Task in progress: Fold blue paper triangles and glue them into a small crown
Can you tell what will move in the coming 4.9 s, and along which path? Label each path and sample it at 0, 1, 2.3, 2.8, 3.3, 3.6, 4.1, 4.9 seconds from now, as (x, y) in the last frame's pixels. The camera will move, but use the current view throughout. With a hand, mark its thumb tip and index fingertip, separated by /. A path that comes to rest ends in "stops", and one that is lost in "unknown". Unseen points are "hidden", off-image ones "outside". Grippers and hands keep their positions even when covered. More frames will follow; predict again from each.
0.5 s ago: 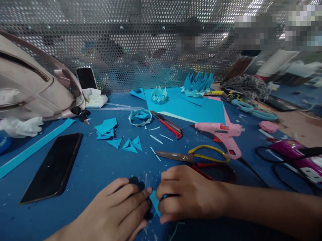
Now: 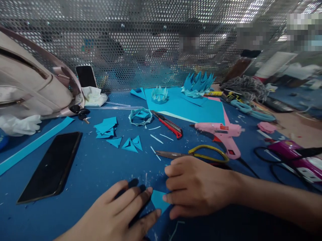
small folded blue paper piece: (159, 201) (160, 203) (157, 212) (157, 208) (155, 205) (154, 204) (154, 201) (155, 207)
left hand: (155, 233)/(162, 212) outside/(162, 220) (147, 238)/(159, 220) (153, 235)/(165, 221) (150, 227)/(162, 220) (148, 229)/(161, 224) (153, 231)/(165, 216) (155, 240)/(164, 223)
right hand: (168, 220)/(170, 201) (187, 210)/(183, 202) (165, 227)/(164, 217) (157, 207)/(160, 202) (148, 209)/(156, 196) (148, 207)/(157, 194) (151, 206)/(158, 194) (151, 199)/(155, 195)

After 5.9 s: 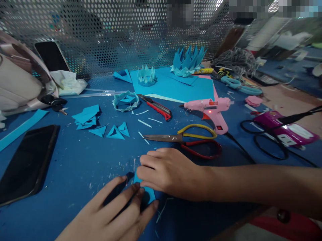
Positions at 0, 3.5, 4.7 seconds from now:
right hand: (140, 178)/(145, 177) (141, 186)/(145, 179) (137, 185)/(147, 177)

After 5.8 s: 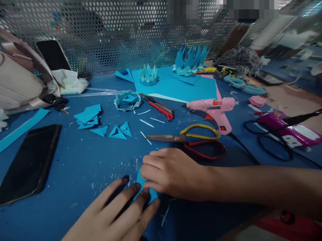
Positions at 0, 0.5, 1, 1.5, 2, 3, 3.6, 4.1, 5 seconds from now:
left hand: (148, 225)/(158, 202) (146, 220)/(158, 204) (143, 220)/(159, 206) (144, 218)/(159, 207) (144, 220)/(160, 207) (151, 238)/(155, 201) (151, 236)/(155, 198) (152, 234)/(158, 203) (145, 224)/(161, 212)
right hand: (141, 184)/(148, 178) (142, 183)/(148, 178) (142, 182)/(148, 177) (142, 183)/(149, 178) (141, 185)/(144, 178) (140, 181)/(142, 175) (144, 176)/(143, 175) (141, 179)/(143, 176) (141, 178)/(143, 175)

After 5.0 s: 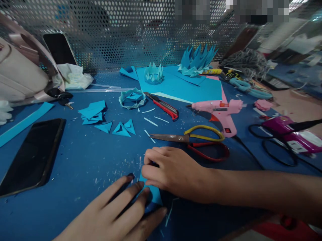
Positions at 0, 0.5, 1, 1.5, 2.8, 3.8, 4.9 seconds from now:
small folded blue paper piece: (151, 189) (150, 187) (149, 187) (148, 187) (149, 184) (148, 180) (150, 185)
left hand: (148, 222)/(164, 211) (148, 223)/(156, 201) (148, 221)/(159, 204) (147, 221)/(159, 205) (156, 239)/(162, 202) (157, 237)/(161, 202) outside/(162, 204)
right hand: (144, 176)/(146, 174) (143, 179)/(146, 173) (155, 197)/(155, 191) (154, 197)/(151, 191) (153, 198)/(145, 178) (174, 203)/(152, 190) (147, 181)/(152, 174)

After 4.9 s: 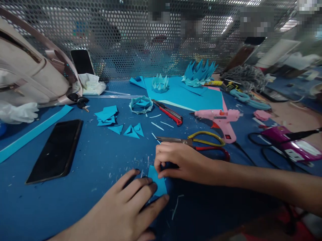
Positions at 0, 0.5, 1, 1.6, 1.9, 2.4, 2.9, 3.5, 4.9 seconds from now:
small folded blue paper piece: (157, 182) (155, 179) (156, 177) (158, 181) (160, 182) (165, 176) (169, 190) (164, 192) (160, 179)
left hand: (159, 235)/(168, 199) (164, 225)/(167, 198) (161, 217)/(167, 198) (159, 227)/(165, 199) (155, 202)/(159, 192) (157, 183)/(156, 181) (148, 201)/(157, 192) (153, 189)/(159, 180) (148, 189)/(154, 179)
right hand: (155, 178)/(159, 172) (154, 177)/(160, 173) (179, 194)/(162, 184) (169, 176)/(157, 169) (161, 183)/(157, 171) (159, 189)/(151, 169) (156, 197)/(166, 211) (168, 173)/(170, 177) (165, 184)/(159, 176)

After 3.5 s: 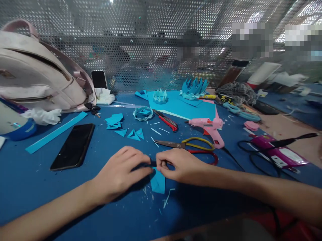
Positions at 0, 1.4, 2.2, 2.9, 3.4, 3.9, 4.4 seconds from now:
small folded blue paper piece: (158, 181) (155, 173) (156, 173) (159, 176) stops
left hand: (148, 173)/(154, 171) (145, 179)/(151, 174) (146, 183)/(152, 174) (148, 186)/(154, 178) (149, 188)/(157, 178) (148, 188)/(156, 182) (147, 191)/(156, 185)
right hand: (162, 169)/(163, 171) (159, 176)/(155, 170) (160, 177)/(159, 170) (161, 173)/(158, 172) (162, 173)/(159, 174) (161, 175)/(160, 173) (157, 170)/(149, 164)

